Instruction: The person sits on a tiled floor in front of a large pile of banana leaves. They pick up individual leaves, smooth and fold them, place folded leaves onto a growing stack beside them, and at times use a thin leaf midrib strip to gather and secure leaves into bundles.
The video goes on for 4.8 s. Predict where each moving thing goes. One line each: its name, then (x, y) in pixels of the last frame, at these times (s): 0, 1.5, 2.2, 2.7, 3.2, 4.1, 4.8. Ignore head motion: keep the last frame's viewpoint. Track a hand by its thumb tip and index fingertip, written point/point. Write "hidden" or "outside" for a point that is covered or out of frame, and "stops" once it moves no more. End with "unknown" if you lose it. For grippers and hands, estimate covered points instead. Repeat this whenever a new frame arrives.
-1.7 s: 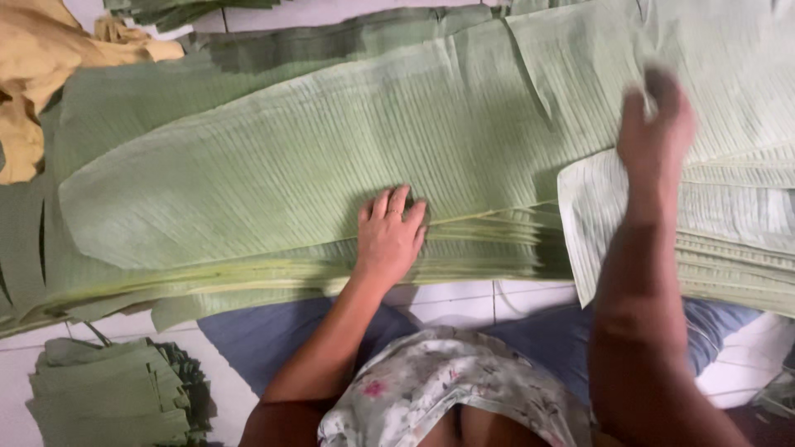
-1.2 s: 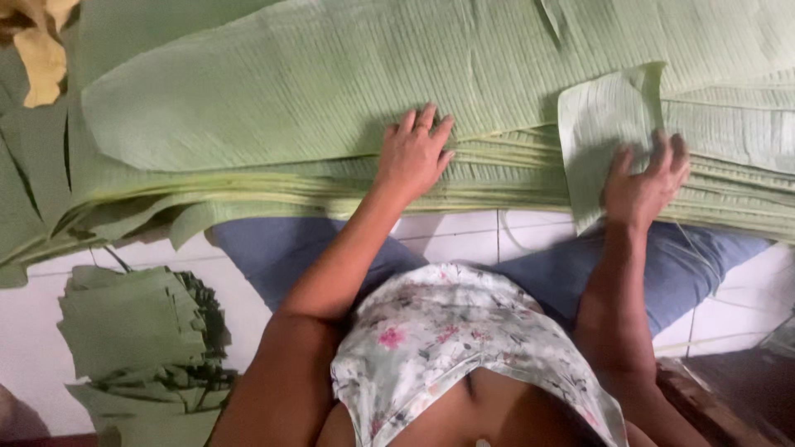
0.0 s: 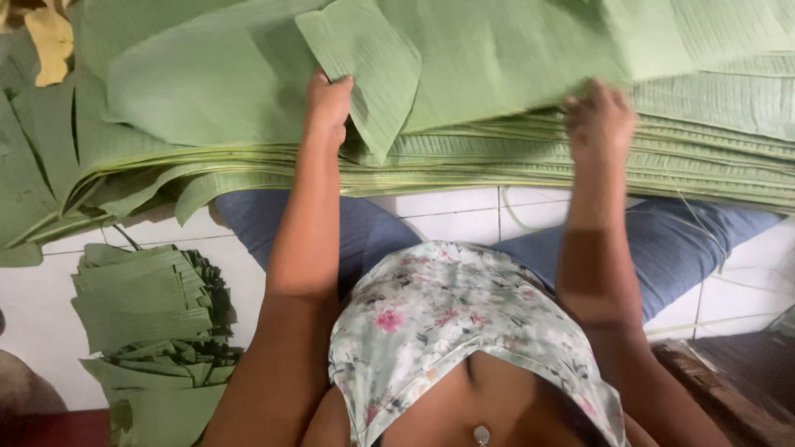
long banana leaf: (484, 62) (595, 109) (620, 97) (656, 59) (584, 70) (614, 88) (544, 76)
small banana leaf piece: (366, 68) hidden (325, 26) hidden hidden hidden hidden
rounded banana leaf tip: hidden (385, 80) (439, 104) hidden hidden hidden hidden
stack of torn banana leaf pieces: hidden hidden hidden hidden hidden (393, 93) (417, 95)
left hand: (349, 71)/(340, 54) (442, 100)/(439, 63) (393, 111)/(369, 73) unknown
right hand: (601, 79)/(598, 86) (569, 182)/(565, 179) (628, 180)/(619, 170) (735, 153)/(724, 150) (479, 156)/(473, 163) (607, 188)/(610, 180) (467, 158)/(466, 157)

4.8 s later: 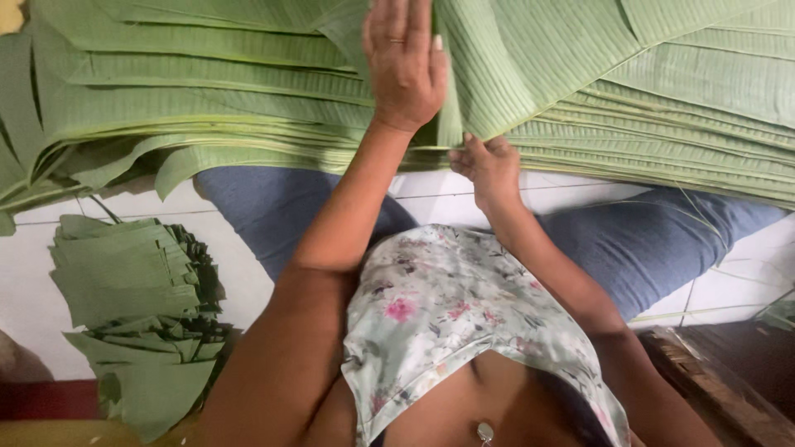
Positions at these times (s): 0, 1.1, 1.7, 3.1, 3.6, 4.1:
long banana leaf: (559, 50) (613, 50) (657, 66) (636, 37) (554, 55) (601, 40)
left hand: (426, 40)/outside (483, 98)/(497, 51) (496, 136)/(488, 106) (39, 298)/(32, 318) (457, 84)/(465, 46) (483, 101)/(497, 64)
right hand: (468, 135)/(467, 134) (570, 120)/(569, 116) (621, 166)/(615, 168) (621, 125)/(616, 128) (438, 155)/(435, 154) (574, 92)/(569, 90)

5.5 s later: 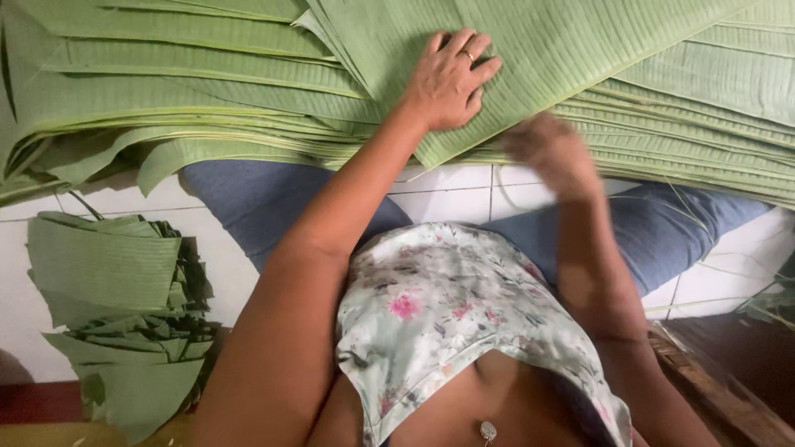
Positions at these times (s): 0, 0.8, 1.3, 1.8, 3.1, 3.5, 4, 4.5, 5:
long banana leaf: (559, 50) (665, 54) (519, 48) (519, 35) (551, 54) (506, 53) (548, 42) (621, 167) (500, 67)
thin leaf midrib strip: hidden hidden hidden hidden (407, 218) (384, 205) (390, 194) (399, 176) (438, 257)
left hand: (476, 95)/(493, 63) (459, 73)/(467, 26) (406, 25)/outside (460, 76)/(473, 38) outside (465, 80)/(477, 44) (460, 98)/(469, 57) (454, 99)/(465, 53) (455, 77)/(452, 72)
right hand: (527, 123)/(519, 127) (671, 163)/(665, 159) (446, 143)/(444, 144) (554, 61)/(547, 66) (517, 155)/(518, 159) (456, 145)/(450, 144) (529, 88)/(525, 91) (574, 200)/(572, 210) (477, 157)/(486, 143)

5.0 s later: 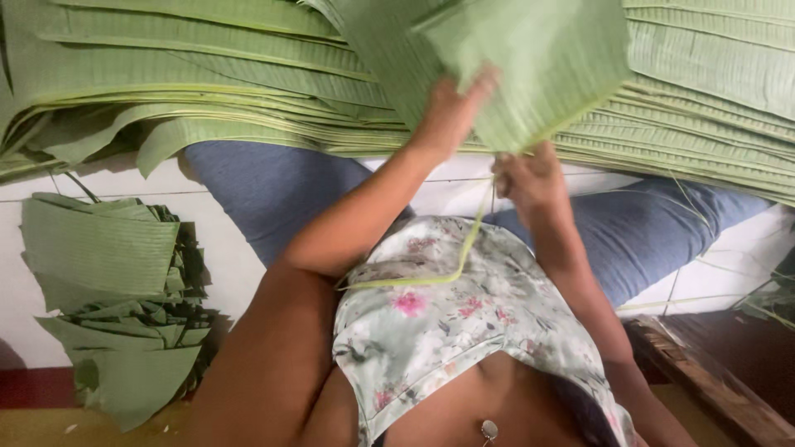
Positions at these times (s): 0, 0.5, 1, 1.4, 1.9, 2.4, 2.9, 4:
long banana leaf: (534, 68) (482, 71) (460, 68) hidden hidden hidden hidden hidden
stack of torn banana leaf pieces: (391, 56) (391, 56) (449, 69) (446, 55) (439, 69) (514, 54) (469, 71) (487, 89)
thin leaf midrib strip: (465, 255) (505, 283) hidden hidden hidden hidden hidden hidden
left hand: (489, 76)/(482, 72) (432, 51)/(435, 64) (406, 45)/(400, 35) (385, 98)/(374, 86) (410, 95)/(413, 90) (428, 109)/(431, 98) (429, 97)/(438, 91) (437, 110)/(446, 111)
right hand: (508, 156)/(516, 143) (588, 204)/(589, 207) (720, 237)/(723, 231) (610, 85)/(610, 60) (495, 80)/(518, 66) (506, 118)/(532, 81) (588, 108)/(559, 105) (580, 115)/(542, 125)

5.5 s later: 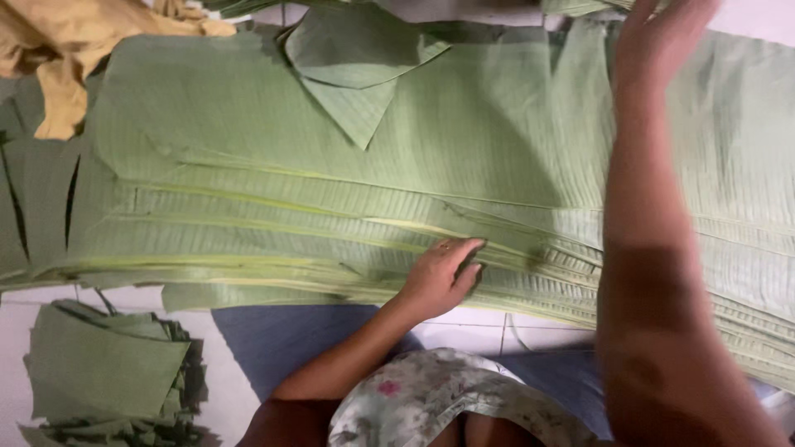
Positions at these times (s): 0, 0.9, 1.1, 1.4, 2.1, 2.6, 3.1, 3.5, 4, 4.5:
small banana leaf piece: (354, 109) (360, 85) (372, 86) (375, 93) (465, 174) (419, 101) hidden hidden hidden hidden
rounded banana leaf tip: (356, 45) (341, 58) (351, 62) (357, 64) hidden hidden hidden hidden hidden hidden
long banana leaf: (484, 130) (484, 130) (484, 130) (530, 127) (558, 182) (600, 208) (593, 220) (591, 214) (579, 195) (641, 227)
left hand: (475, 268)/(478, 241) (331, 50)/(321, 53) (329, 68)/(326, 51) (355, 68)/(339, 60) (440, 164)/(437, 148) (390, 66)/(385, 59) unknown

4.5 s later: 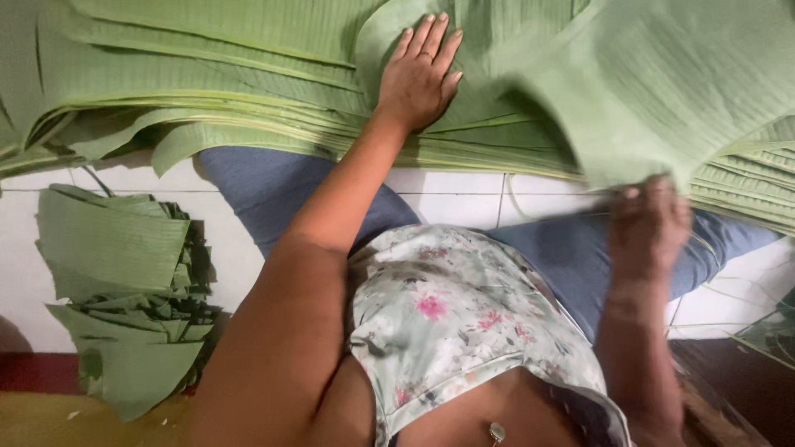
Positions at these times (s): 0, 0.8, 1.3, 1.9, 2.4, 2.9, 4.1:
long banana leaf: (658, 81) (624, 63) (601, 67) (597, 59) (674, 117) (577, 65) (647, 79)
right hand: (648, 175)/(645, 182) (592, 167)/(583, 162) (525, 151)/(518, 160) (592, 111)/(591, 113) (706, 211)/(704, 194) (472, 133)/(473, 136) (685, 167)/(682, 177)

